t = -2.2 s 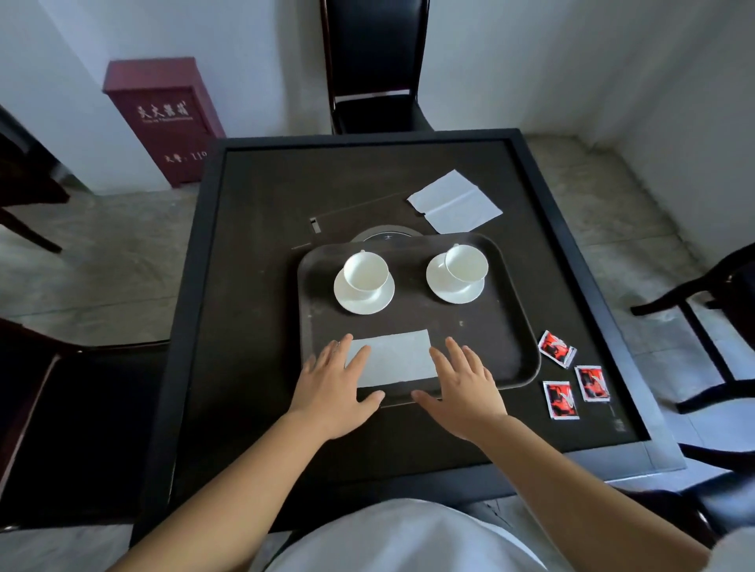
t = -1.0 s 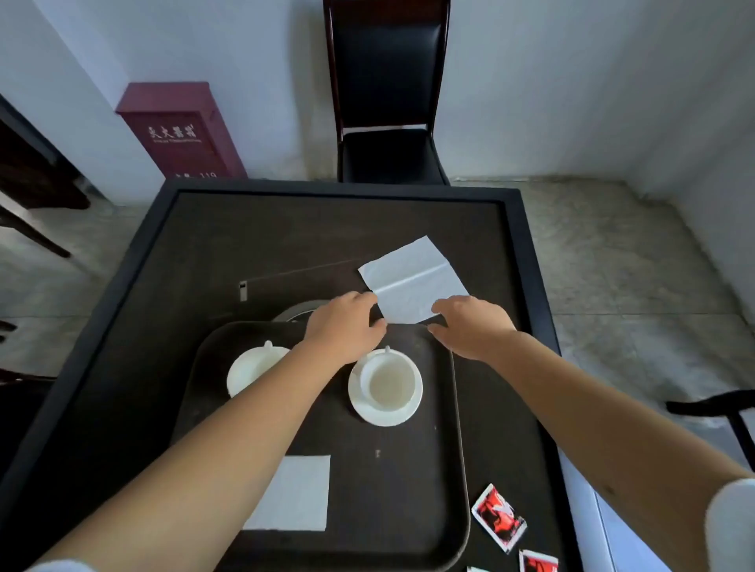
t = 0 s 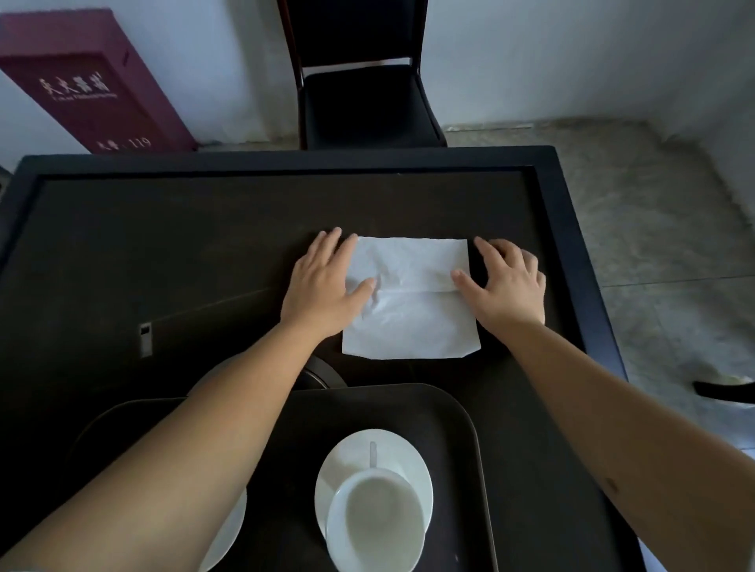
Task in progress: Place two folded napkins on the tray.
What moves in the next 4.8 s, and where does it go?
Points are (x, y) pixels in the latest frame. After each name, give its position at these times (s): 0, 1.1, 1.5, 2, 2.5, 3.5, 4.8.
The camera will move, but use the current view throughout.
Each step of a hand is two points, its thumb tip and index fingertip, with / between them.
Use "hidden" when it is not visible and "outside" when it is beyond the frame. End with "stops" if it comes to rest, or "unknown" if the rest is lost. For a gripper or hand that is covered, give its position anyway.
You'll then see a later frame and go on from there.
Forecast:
white paper napkin: (409, 296) (410, 303) (410, 330) (412, 327) (410, 337) outside outside
left hand: (367, 278)/(350, 235) (364, 288)/(364, 248) (359, 325)/(371, 305) (362, 311)/(352, 274) (360, 311)/(365, 313) outside outside
right hand: (458, 270)/(477, 240) (464, 294)/(457, 283) (467, 329)/(465, 323) (461, 316)/(463, 286) (452, 320)/(451, 304) outside outside

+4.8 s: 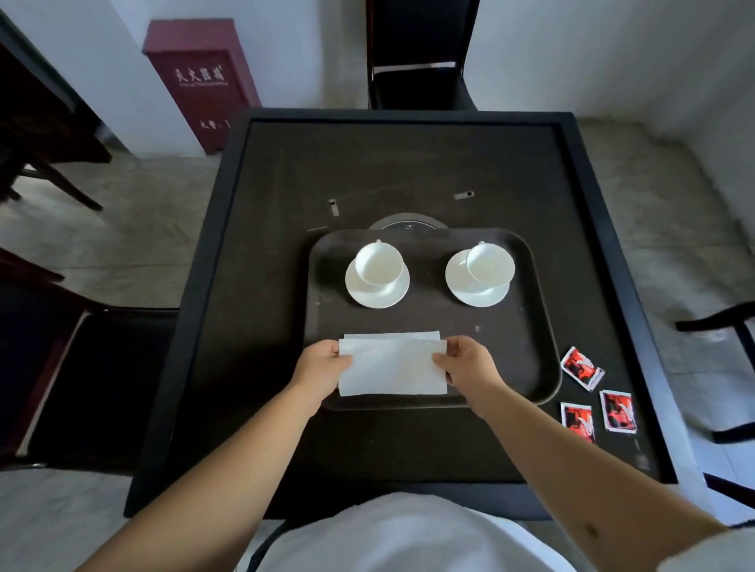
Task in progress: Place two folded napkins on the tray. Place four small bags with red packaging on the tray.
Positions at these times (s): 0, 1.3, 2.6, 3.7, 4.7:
left hand: (348, 358)/(353, 351) (356, 370)/(355, 351) (396, 427)/(390, 369) (593, 446)/(582, 414) (584, 429)/(584, 422)
right hand: (436, 355)/(437, 350) (433, 366)/(437, 340) (429, 444)/(452, 389) (608, 470)/(601, 443) (598, 424)/(600, 431)

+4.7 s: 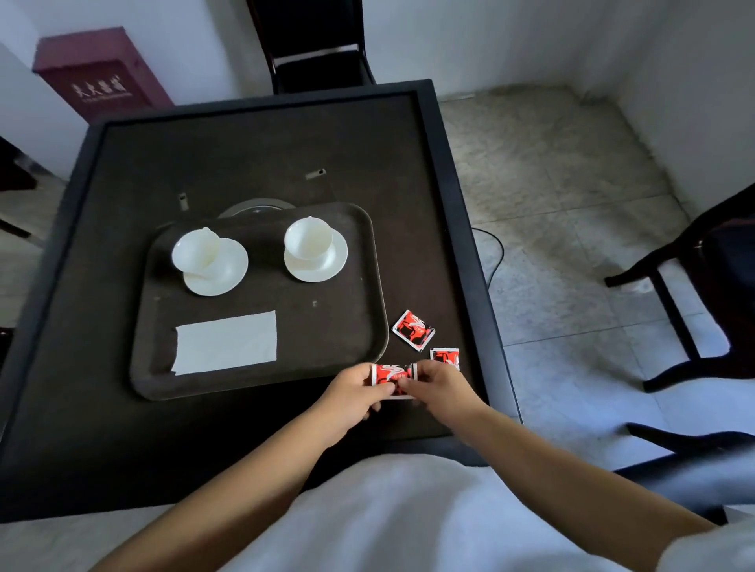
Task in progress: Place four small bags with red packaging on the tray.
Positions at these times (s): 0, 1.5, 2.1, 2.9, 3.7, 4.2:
small red packet: (394, 380) (351, 370) (358, 370) hidden hidden hidden
small red packet: (413, 330) (408, 332) (385, 365) (369, 379) stops
small red packet: (446, 359) (446, 359) hidden hidden (438, 369) (388, 357)
left hand: (389, 387)/(392, 380) (347, 370)/(348, 363) (363, 384)/(374, 365) (363, 379)/(372, 369) (359, 383)/(369, 378) (364, 389)/(372, 377)
right hand: (399, 381)/(403, 387) (415, 331)/(420, 326) (385, 352)/(384, 353) (368, 358)/(371, 364) (449, 371)/(451, 363) (393, 348)/(383, 343)

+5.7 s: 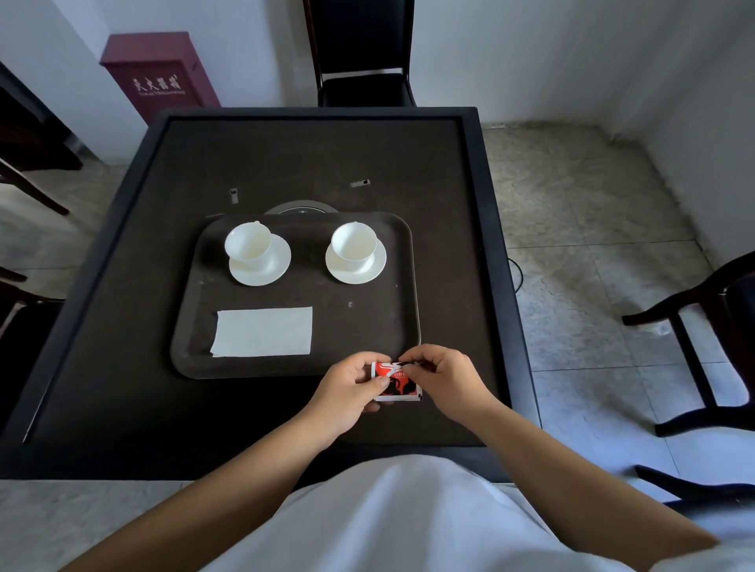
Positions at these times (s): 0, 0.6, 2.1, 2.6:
small red packet: (396, 381) (374, 365) (362, 337) (364, 337)
left hand: (387, 376)/(390, 359) (365, 359)/(368, 341) (352, 352)/(353, 327) (350, 351)/(353, 321)
right hand: (407, 366)/(400, 363) (385, 355)/(379, 347) (374, 349)/(369, 327) (378, 351)/(375, 326)

